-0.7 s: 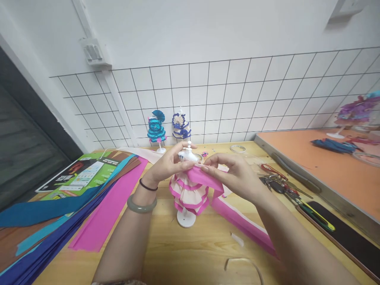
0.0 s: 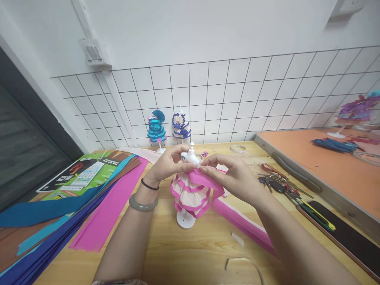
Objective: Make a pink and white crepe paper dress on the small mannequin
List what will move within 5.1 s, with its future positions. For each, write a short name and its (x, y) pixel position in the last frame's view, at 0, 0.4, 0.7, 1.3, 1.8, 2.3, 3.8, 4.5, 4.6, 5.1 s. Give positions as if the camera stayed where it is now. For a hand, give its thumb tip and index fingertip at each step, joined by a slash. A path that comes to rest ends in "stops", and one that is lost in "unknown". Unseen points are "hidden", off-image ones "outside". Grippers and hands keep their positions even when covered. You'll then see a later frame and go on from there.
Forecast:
small white mannequin in pink and white ruffled dress: (189, 190) (190, 190) (190, 190) (189, 192) (191, 195) (190, 199) (192, 190) (192, 189) (192, 188) (198, 180)
long pink and white crepe paper strip: (228, 211) (228, 211) (228, 211) (226, 216) (226, 216) (225, 217) (228, 212) (229, 213) (230, 213) (234, 203)
left hand: (195, 167)/(194, 156) (196, 168)/(198, 153) (195, 169)/(198, 155) (193, 172)/(198, 156) (193, 171)/(190, 154) (192, 173)/(195, 157) (205, 166)/(199, 160) (209, 164)/(201, 158) (208, 163)/(201, 158) (207, 163)/(202, 154)
right hand: (203, 169)/(202, 171) (204, 169)/(204, 171) (206, 169)/(207, 172) (207, 169)/(203, 172) (207, 171)/(205, 174) (206, 173)/(205, 174) (210, 162)/(211, 165) (210, 163)/(209, 165) (210, 163)/(208, 165) (212, 161)/(210, 162)

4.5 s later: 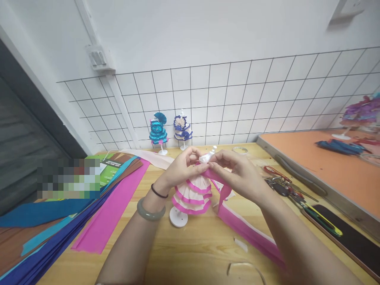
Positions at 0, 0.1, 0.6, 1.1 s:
small white mannequin in pink and white ruffled dress: (193, 191) (193, 190) (199, 182) (197, 181)
long pink and white crepe paper strip: (230, 216) (231, 216) (235, 206) (232, 212)
left hand: (209, 166)/(202, 160) (209, 166)/(202, 160) (207, 165)/(203, 156) (199, 154)/(201, 157)

